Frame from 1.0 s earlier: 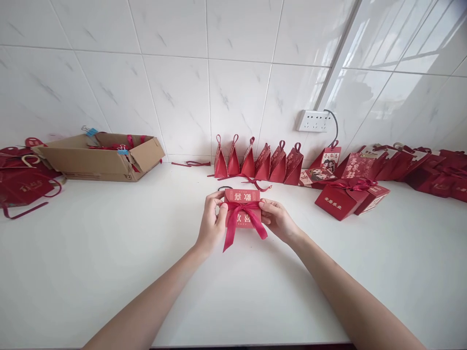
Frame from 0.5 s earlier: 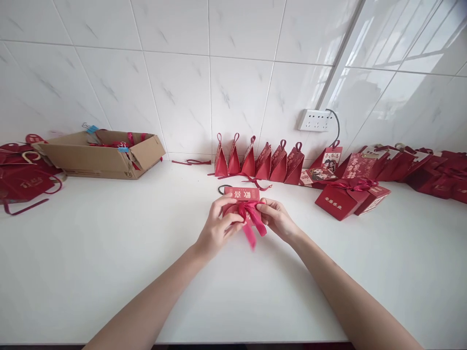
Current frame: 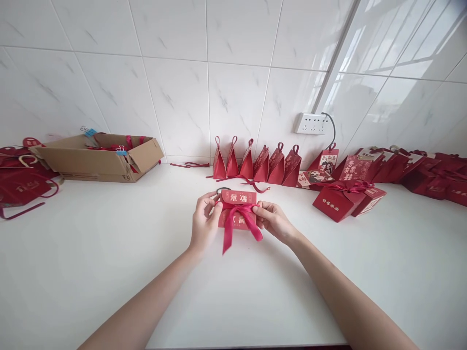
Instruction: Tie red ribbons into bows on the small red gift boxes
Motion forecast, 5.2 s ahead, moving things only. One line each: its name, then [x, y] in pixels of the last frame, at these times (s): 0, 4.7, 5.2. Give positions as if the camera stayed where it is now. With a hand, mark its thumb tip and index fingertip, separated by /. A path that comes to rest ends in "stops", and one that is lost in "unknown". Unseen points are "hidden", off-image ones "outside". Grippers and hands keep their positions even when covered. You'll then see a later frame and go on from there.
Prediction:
plain-topped red gift box with bow: [338, 200] [338, 200] [318, 203]
left hand: [221, 202]/[217, 209] [225, 211]/[221, 207] [230, 219]/[230, 210]
right hand: [252, 206]/[261, 214] [359, 210]/[368, 196] [320, 206]/[335, 192]

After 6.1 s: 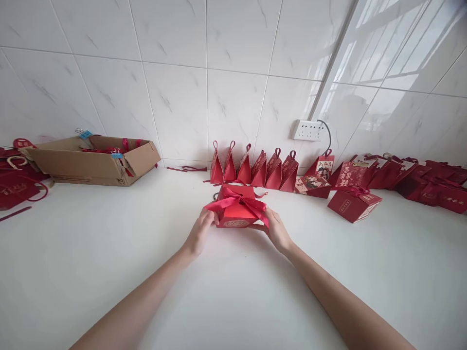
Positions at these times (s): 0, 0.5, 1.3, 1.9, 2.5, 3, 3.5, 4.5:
plain-topped red gift box with bow: [237, 207] [233, 215] [234, 221] [232, 215] [240, 214] [239, 213] [239, 215] [263, 204]
right hand: [264, 204]/[247, 205] [253, 212]/[253, 222] [258, 207]/[254, 215] [258, 209]/[256, 215] [242, 237]/[257, 193] [241, 239]/[255, 196] [242, 235]/[252, 194] [281, 196]/[260, 203]

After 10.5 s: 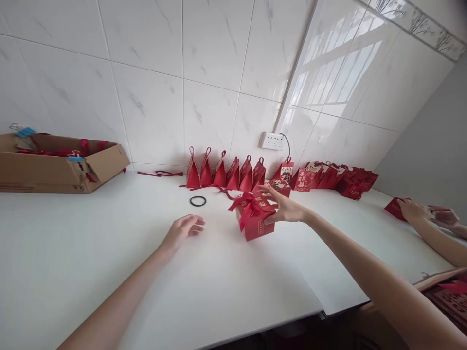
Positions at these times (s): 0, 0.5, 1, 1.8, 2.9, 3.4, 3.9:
red gift box with gold characters and bow: [255, 216] [212, 216] [215, 220] [213, 221] [215, 220] [215, 219] [242, 197]
left hand: [200, 217]/[203, 221] [196, 215]/[194, 200] [203, 225]/[196, 221] [199, 215]/[194, 226] [215, 237]/[214, 239] [198, 216]/[194, 220] [198, 217]/[195, 227]
right hand: [265, 222]/[257, 188] [229, 206]/[224, 205] [227, 212]/[233, 215] [229, 210]/[234, 220] [224, 239]/[226, 202] [223, 240]/[225, 202] [249, 197]/[230, 201]

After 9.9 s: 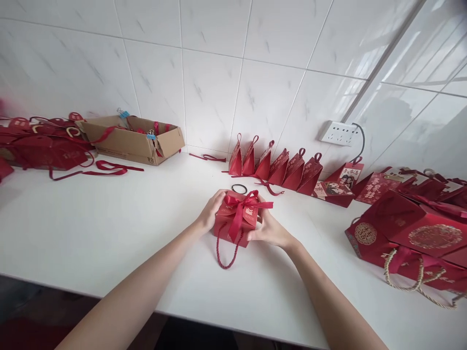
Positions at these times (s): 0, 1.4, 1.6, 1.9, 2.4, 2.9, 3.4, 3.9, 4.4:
red gift box with cord handle: [236, 218] [236, 203] [238, 202] [236, 203] [237, 204] [234, 199] [238, 204] [237, 205] [245, 210]
left hand: [224, 189]/[233, 194] [228, 203]/[226, 180] unknown
right hand: [243, 231]/[248, 189] [246, 220]/[251, 228] [249, 219]/[255, 226] [246, 225]/[251, 232] [247, 233]/[248, 238] [240, 220]/[245, 226] [250, 220]/[261, 231] [222, 228]/[234, 243] [259, 195]/[268, 203]

